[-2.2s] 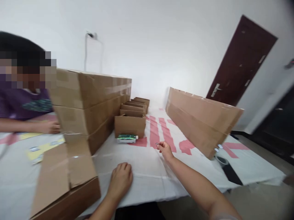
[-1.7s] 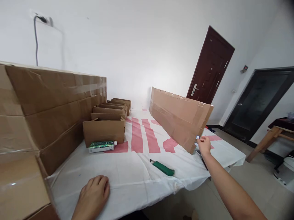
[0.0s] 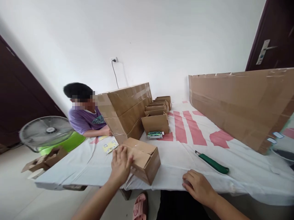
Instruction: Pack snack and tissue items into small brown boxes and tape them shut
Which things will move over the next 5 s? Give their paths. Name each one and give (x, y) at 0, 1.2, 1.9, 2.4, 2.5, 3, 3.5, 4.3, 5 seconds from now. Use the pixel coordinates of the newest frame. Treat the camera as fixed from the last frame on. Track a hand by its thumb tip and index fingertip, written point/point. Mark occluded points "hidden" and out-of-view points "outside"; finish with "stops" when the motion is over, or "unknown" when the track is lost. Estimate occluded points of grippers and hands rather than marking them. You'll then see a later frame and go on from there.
small brown cardboard box: (142, 159) (162, 161) (162, 165) (162, 162) (162, 162) (162, 162) (161, 161) (160, 164) (158, 161)
green utility knife: (213, 163) (205, 159) (161, 145) (172, 149) (176, 150) (199, 144) (202, 159) stops
left hand: (130, 156)/(127, 148) (143, 151)/(146, 146) (143, 152)/(146, 147) stops
right hand: (185, 183)/(183, 182) (206, 163)/(203, 156) (160, 146)/(153, 144) (175, 151)/(173, 152) (181, 150)/(179, 153) (200, 146)/(196, 142) (179, 137)/(179, 141) (161, 139)/(161, 143) (158, 166)/(151, 165)

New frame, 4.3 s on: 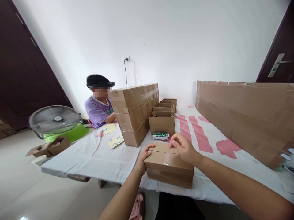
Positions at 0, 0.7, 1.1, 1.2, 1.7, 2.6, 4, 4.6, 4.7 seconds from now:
left hand: (151, 151)/(153, 147) (150, 152)/(153, 147) (150, 152)/(153, 147) (150, 152)/(153, 147) (151, 149)/(154, 143) (167, 157)/(168, 156) (167, 167)/(169, 167) stops
right hand: (172, 140)/(172, 144) (167, 167)/(160, 165) (160, 169)/(158, 169) (160, 169)/(158, 169) (178, 152)/(176, 145) (178, 170)/(177, 173) stops

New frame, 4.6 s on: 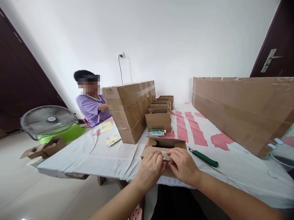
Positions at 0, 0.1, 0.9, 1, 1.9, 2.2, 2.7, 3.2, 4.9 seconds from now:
left hand: (163, 161)/(164, 161) (162, 160)/(164, 160) (162, 160)/(164, 159) (161, 159)/(163, 159) (164, 164)/(167, 161) (162, 158)/(164, 158) (159, 151)/(159, 151) (156, 151)/(154, 152) unknown
right hand: (172, 162)/(171, 164) (173, 162)/(171, 165) (173, 163)/(171, 165) (173, 162)/(171, 165) (172, 161)/(169, 163) (173, 162)/(170, 164) (173, 162)/(170, 164) (178, 160)/(178, 158) (226, 183)/(224, 183)

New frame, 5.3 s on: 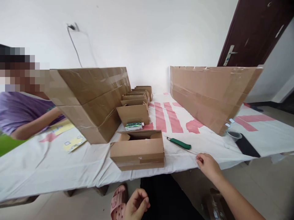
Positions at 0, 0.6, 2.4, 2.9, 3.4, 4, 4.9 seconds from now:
small brown cardboard box: (138, 151) (137, 154) (141, 158) (141, 157) (150, 170) (142, 157) (126, 132)
pink and blue wet wipes pack: hidden (140, 152) hidden (135, 166) (135, 154) (137, 134) (139, 102)

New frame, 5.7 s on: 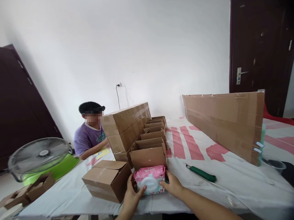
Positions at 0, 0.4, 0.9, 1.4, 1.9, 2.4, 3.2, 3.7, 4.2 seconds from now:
small brown cardboard box: (148, 157) (148, 157) (151, 144) (152, 139) (151, 136) stops
pink and blue wet wipes pack: (150, 180) (152, 176) (151, 165) (152, 156) (152, 149) stops
small brown cardboard box: (107, 180) (107, 180) (107, 180) (107, 180) (107, 180) (107, 180) (123, 180) (156, 174) (160, 179)
left hand: (143, 183)/(132, 172) (148, 186)/(153, 170) (151, 173)/(153, 161) (154, 163)/(154, 152) (155, 156)/(154, 146) (157, 164)/(151, 156) (113, 164)/(111, 165) (143, 163)/(142, 157) (145, 162)/(149, 159)
right hand: (161, 183)/(161, 171) (164, 184)/(162, 171) (164, 191)/(163, 175) (164, 195)/(161, 182) (163, 196)/(160, 185) (163, 190)/(161, 185) (160, 188)/(160, 182) (177, 167)/(174, 172) (207, 177)/(202, 170)

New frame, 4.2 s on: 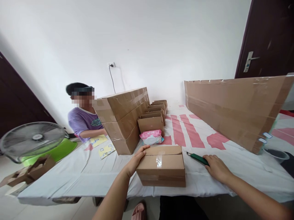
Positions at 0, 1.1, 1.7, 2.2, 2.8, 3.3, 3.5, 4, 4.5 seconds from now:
green utility knife: (199, 159) (165, 148) (206, 150) (208, 159) stops
left hand: (146, 150)/(150, 146) (147, 149)/(150, 147) (149, 150)/(150, 147) (150, 152)/(150, 147) (159, 162)/(157, 157) (161, 169)/(163, 162) (161, 168)/(162, 168) (160, 168)/(162, 168) (159, 170)/(161, 170)
right hand: (207, 164)/(203, 158) (171, 145)/(167, 145) (212, 154)/(207, 148) (174, 158)/(171, 150) (167, 175)/(165, 149) (167, 174)/(165, 151) stops

